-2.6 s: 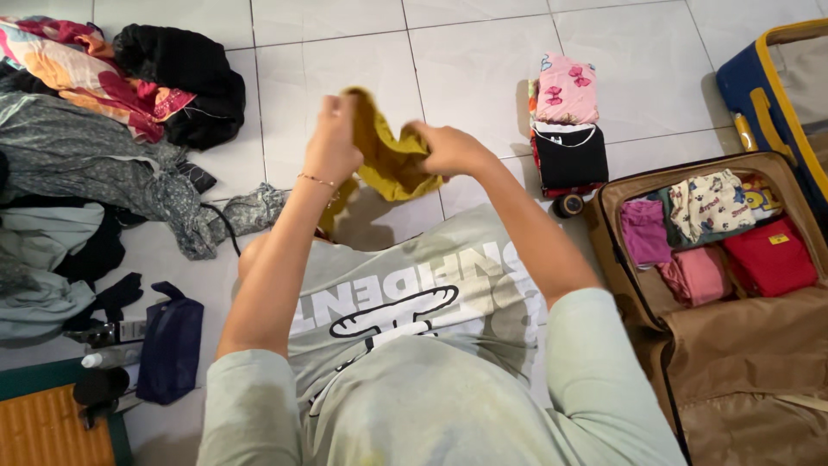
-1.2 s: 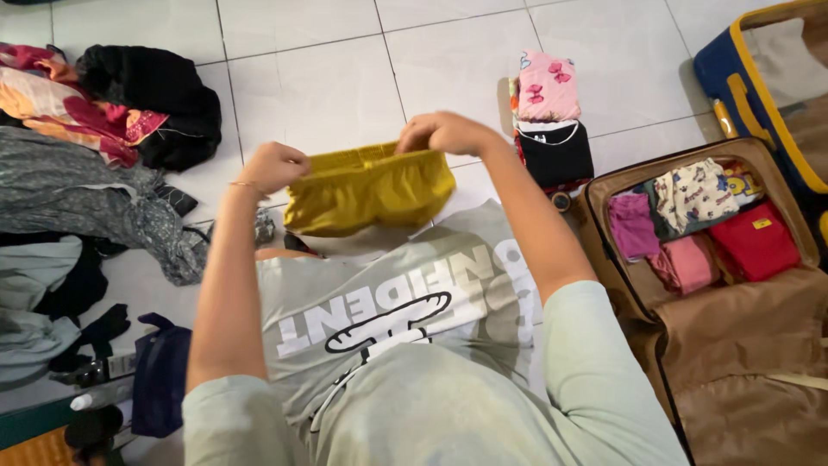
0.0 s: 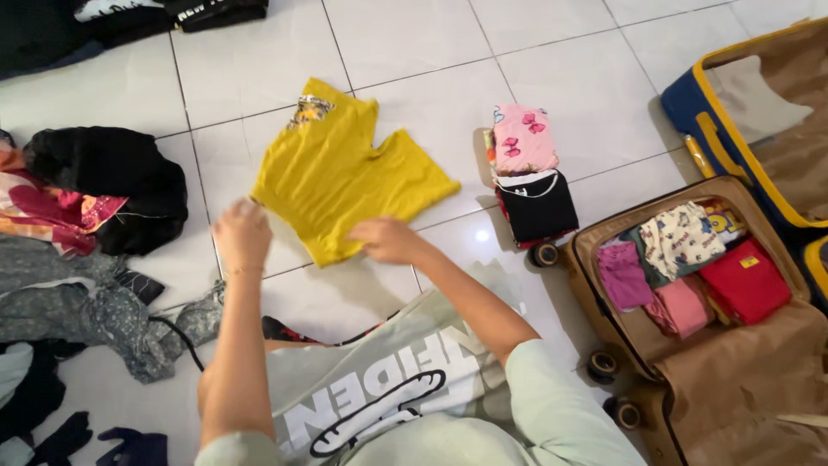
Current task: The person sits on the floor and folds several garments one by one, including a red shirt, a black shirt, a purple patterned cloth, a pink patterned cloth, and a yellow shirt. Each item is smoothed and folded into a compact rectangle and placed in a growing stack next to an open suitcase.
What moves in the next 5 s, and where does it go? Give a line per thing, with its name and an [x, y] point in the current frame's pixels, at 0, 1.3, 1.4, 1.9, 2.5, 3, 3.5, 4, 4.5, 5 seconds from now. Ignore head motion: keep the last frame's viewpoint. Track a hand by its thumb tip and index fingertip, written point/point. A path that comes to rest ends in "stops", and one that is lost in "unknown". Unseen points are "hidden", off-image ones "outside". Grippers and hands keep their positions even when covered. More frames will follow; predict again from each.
yellow shorts: [343, 175] [368, 202] [380, 221] [363, 230] [366, 224] [362, 219] [363, 219] [343, 129] [364, 218] [367, 228]
left hand: [262, 217]/[260, 207] [357, 284]/[364, 273] [371, 306]/[375, 296] [324, 294]/[327, 292] [342, 222]/[342, 205] [333, 214]/[326, 177] [344, 186]/[341, 191] [298, 163]/[296, 144] [322, 232]/[332, 228] [324, 270]/[325, 257]
right hand: [368, 250]/[352, 238] [484, 208]/[485, 211] [497, 199]/[495, 205] [363, 143]/[361, 140] [414, 189]/[426, 183] [414, 177]/[423, 170] [399, 191]/[403, 190] [407, 155]/[397, 145] [408, 223]/[401, 222] [413, 227]/[416, 216]

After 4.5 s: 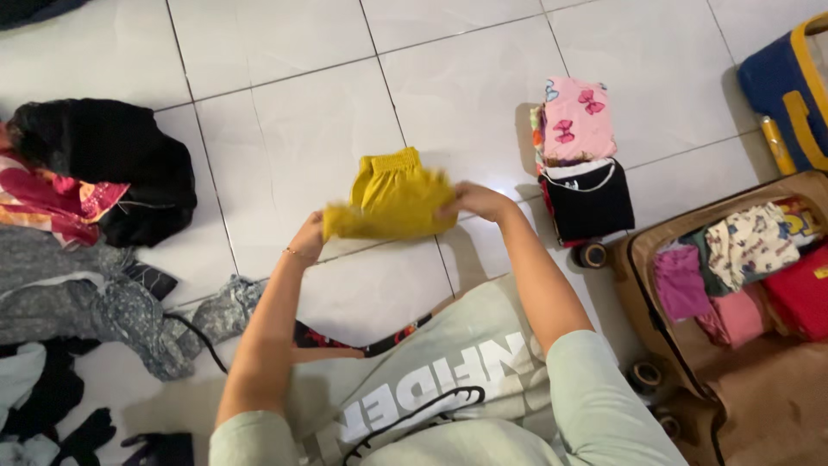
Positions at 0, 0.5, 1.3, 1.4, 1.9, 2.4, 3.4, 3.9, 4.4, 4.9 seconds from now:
yellow shorts: [392, 203] [394, 212] [394, 211] [392, 203] [442, 195] [471, 201] [408, 248] [390, 251] [383, 310] [369, 234]
left hand: [346, 219]/[357, 213] [347, 258]/[346, 242] [370, 224]/[330, 197] [358, 234]/[329, 207] [345, 299]/[341, 279] [302, 372]/[289, 360] [390, 273]/[386, 234] [363, 278]/[358, 250] [368, 313]/[377, 290] [262, 273]/[254, 252]
right hand: [441, 211]/[433, 209] [444, 213]/[448, 199] [432, 189]/[447, 167] [435, 192]/[461, 171] [482, 189]/[500, 173] [487, 222]/[496, 218] [402, 245]/[402, 244] [431, 227]/[432, 227] [414, 315]/[402, 273] [478, 184]/[464, 179]

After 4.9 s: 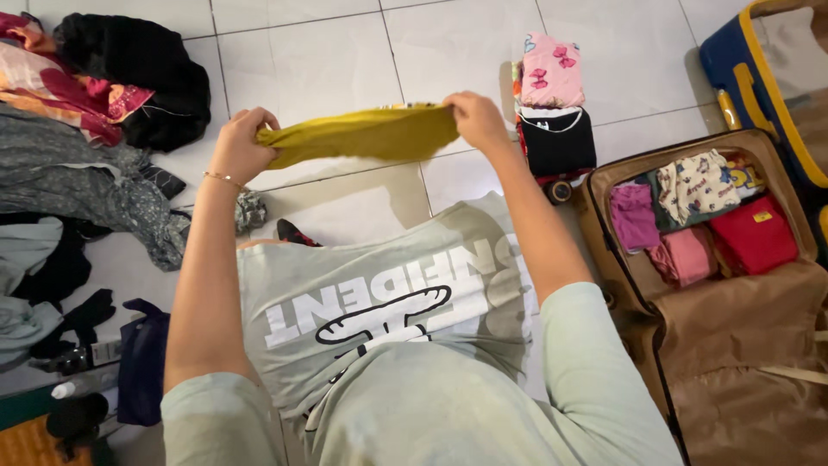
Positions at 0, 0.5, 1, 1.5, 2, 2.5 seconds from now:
yellow shorts: [366, 135] [407, 156] [411, 169] [379, 163] [398, 131] [401, 168]
left hand: [277, 150]/[273, 129] [288, 155]/[290, 147] [382, 201]/[375, 190] [399, 229]/[378, 188] [337, 131]/[328, 117] [363, 180]/[353, 148]
right hand: [458, 108]/[447, 103] [458, 116]/[452, 110] [473, 143]/[467, 136] [438, 129]/[435, 121] [479, 91]/[482, 73] [424, 116]/[411, 102]

